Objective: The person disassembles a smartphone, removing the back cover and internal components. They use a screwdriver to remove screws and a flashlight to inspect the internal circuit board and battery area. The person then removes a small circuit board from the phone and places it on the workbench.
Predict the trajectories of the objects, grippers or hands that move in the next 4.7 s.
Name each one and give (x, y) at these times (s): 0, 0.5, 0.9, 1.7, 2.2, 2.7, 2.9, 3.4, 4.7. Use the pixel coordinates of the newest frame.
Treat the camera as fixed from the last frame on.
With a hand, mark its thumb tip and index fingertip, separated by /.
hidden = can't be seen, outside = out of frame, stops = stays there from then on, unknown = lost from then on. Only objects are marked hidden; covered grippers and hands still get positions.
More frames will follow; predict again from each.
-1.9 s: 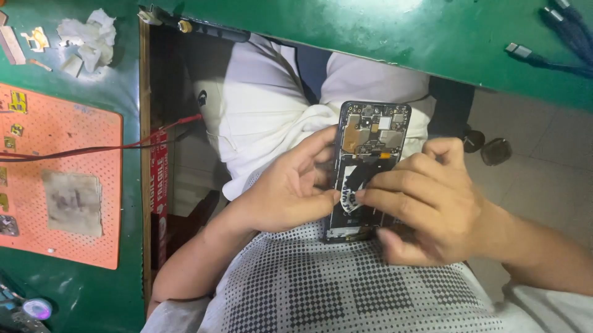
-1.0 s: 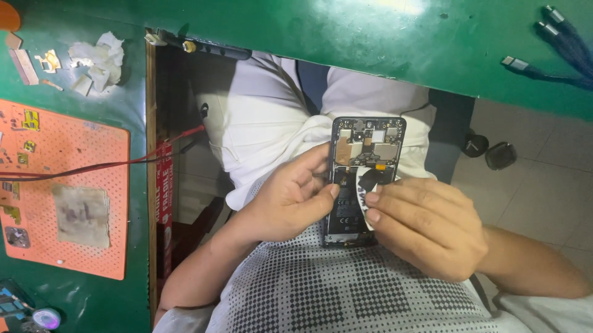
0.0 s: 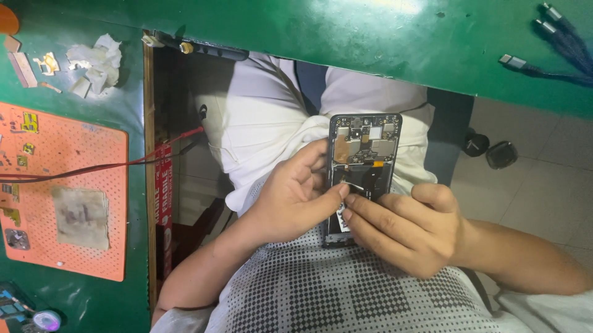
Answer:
opened black smartphone: (361, 179) (356, 178) (360, 178) (362, 181) (361, 177) (364, 180) (364, 180) (357, 180) (366, 190)
white handwritten label: (347, 205) (341, 206) (345, 202) (345, 208) (347, 198) (347, 202) (346, 201) (342, 203) (347, 223)
left hand: (348, 188)/(357, 152) (346, 176)/(348, 146) (355, 209)/(353, 150) (347, 180)/(354, 155) (358, 208)/(350, 144) (360, 228)/(360, 142) (359, 220)/(358, 144) (352, 189)/(347, 146) (347, 199)/(361, 163)
right hand: (351, 220)/(353, 211) (361, 218)/(346, 214) (358, 191)/(370, 172) (360, 193)/(366, 196) (391, 195)/(401, 187) (354, 199)/(364, 191) (353, 197)/(364, 184) (376, 175)/(389, 166) (379, 227)/(359, 185)

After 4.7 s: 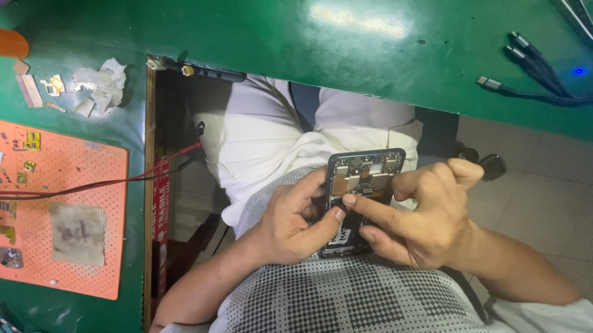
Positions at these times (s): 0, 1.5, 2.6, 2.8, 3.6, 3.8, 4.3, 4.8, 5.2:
opened black smartphone: (359, 201) (349, 200) (350, 198) (349, 197) (351, 200) (352, 200) (351, 107) (408, 88) (368, 13)
white handwritten label: (341, 233) (337, 235) (334, 229) (335, 229) (336, 231) (333, 232) (345, 145) hidden hidden
multi-head charging cable with blue-lit meter: (565, 98) (565, 98) (565, 98) (565, 98) (565, 98) (565, 98) (565, 98) (565, 98) outside
left hand: (341, 210)/(353, 176) (346, 206)/(350, 174) (333, 198)/(344, 168) (332, 197)/(343, 168) (335, 199)/(344, 179) (336, 197)/(346, 179) (319, 101)/(321, 76) (424, 112)/(434, 84) (381, 13)/(390, 7)
right hand: (371, 236)/(352, 197) (362, 222)/(357, 193) (363, 208)/(362, 190) (359, 215)/(358, 200) (355, 221)/(346, 200) (356, 225)/(350, 196) (341, 220)/(361, 151) (491, 135)/(444, 123) (534, 54)/(534, 59)

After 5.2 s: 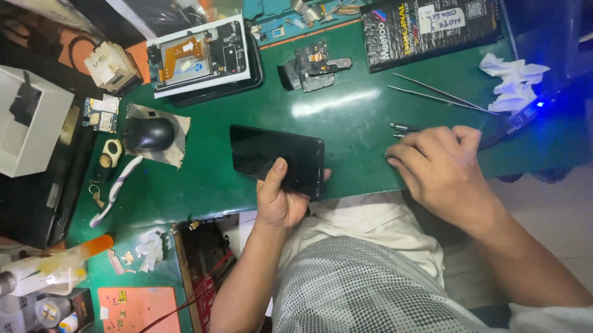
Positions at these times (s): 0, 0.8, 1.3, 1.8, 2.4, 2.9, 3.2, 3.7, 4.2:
opened black smartphone: (277, 161) (280, 157) (279, 158) (281, 167) (269, 155) (269, 153) (267, 155) (275, 158) (257, 187)
multi-head charging cable with blue-lit meter: (500, 136) (436, 116) (438, 115) (441, 116) (436, 122) (435, 115) (436, 121) (440, 131) (408, 132)
left hand: (283, 160)/(294, 148) (294, 158)/(293, 137) (294, 157)/(300, 145) (301, 178)/(297, 158) (288, 161)/(288, 143) (293, 154)/(294, 143) (292, 155)/(292, 140) (296, 157)/(296, 144) (246, 191)/(193, 173)
right hand: (391, 153)/(392, 156) (354, 157)/(346, 142) (353, 159)/(346, 146) (354, 159)/(344, 142) (322, 169)/(299, 116) (319, 155)/(319, 142) (316, 160)/(316, 146) (317, 171)/(319, 159) (319, 169)/(303, 166)

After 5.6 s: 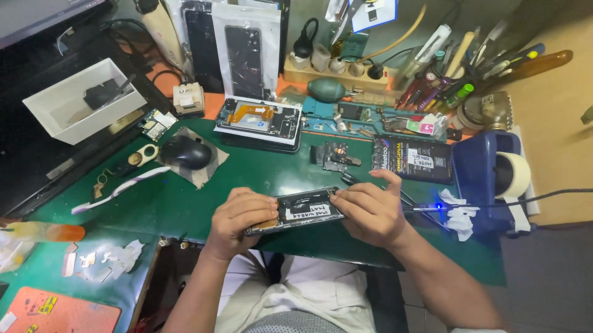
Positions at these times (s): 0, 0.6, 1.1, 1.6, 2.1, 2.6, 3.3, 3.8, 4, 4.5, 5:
opened black smartphone: (292, 210) (294, 201) (293, 204) (292, 204) (299, 215) (295, 223) stops
white handwritten label: (309, 212) hidden hidden hidden (305, 217) (301, 230) hidden hidden hidden hidden hidden
multi-head charging cable with blue-lit meter: (416, 208) (410, 212) (408, 222) (409, 218) (410, 215) (406, 220) (412, 221) (415, 221) (416, 220) (417, 220) (413, 223)
left hand: (273, 219)/(277, 218) (272, 210)/(258, 180) (271, 210)/(247, 160) (270, 210)/(253, 168) (278, 216)/(269, 218) (269, 240)/(269, 228) (333, 255)/(329, 222) (338, 260)/(332, 223) (338, 262)/(333, 223) (341, 262)/(334, 223) (335, 268)/(331, 222)
right hand: (337, 202)/(333, 202) (326, 213)/(323, 179) (323, 219)/(319, 187) (320, 221)/(317, 192) (334, 225)/(329, 207) (318, 246)/(327, 220) (345, 233)/(345, 227) stops

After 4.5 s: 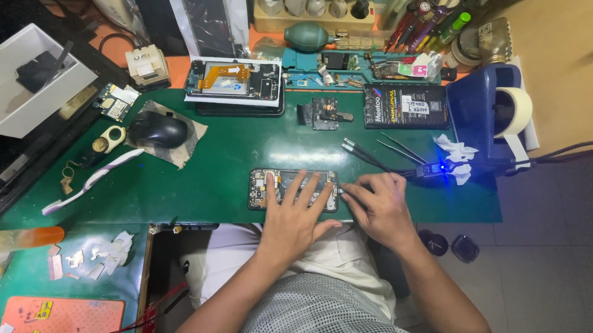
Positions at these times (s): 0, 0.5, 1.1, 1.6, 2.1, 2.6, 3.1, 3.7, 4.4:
multi-head charging cable with blue-lit meter: (417, 171) (412, 176) (408, 175) (413, 175) (412, 174) (411, 173) (418, 171) (422, 178) (424, 182)
left hand: (343, 225)/(332, 186) (338, 231)/(329, 185) (288, 211)/(271, 178) (294, 221)/(274, 180) (291, 217)/(271, 175) (281, 208)/(261, 171) (267, 204)/(259, 194) (269, 189)/(264, 182) (268, 218)/(258, 172)
right hand: (344, 195)/(344, 189) (341, 197)/(341, 190) (339, 193)/(339, 187) (341, 198)/(339, 190) (342, 195)/(342, 187) (336, 193)/(341, 189) (352, 193)/(356, 181) (354, 192)/(356, 187) (359, 194)/(354, 187)

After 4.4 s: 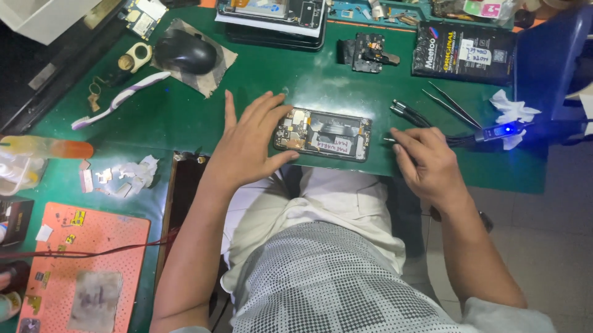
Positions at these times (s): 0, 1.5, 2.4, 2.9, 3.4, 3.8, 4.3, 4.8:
opened black smartphone: (322, 134) (322, 134) (322, 134) (322, 134) (322, 134) (322, 134) (320, 135) (330, 112)
multi-head charging cable with blue-lit meter: (474, 137) (467, 141) (470, 140) (470, 140) (471, 140) (473, 140) (469, 148) (468, 140)
left hand: (296, 158)/(291, 108) (366, 179)/(368, 138) (368, 184)/(369, 138) (368, 183)/(370, 140) (368, 182)/(370, 140) (364, 183)/(368, 138) (296, 160)/(301, 119) (288, 116)/(283, 87)
right hand: (396, 144)/(392, 136) (383, 141)/(383, 140) (382, 142)/(383, 137) (380, 142)/(383, 137) (381, 142)/(383, 138) (378, 149)/(379, 128) (360, 166)/(364, 133) (380, 127)/(370, 116)

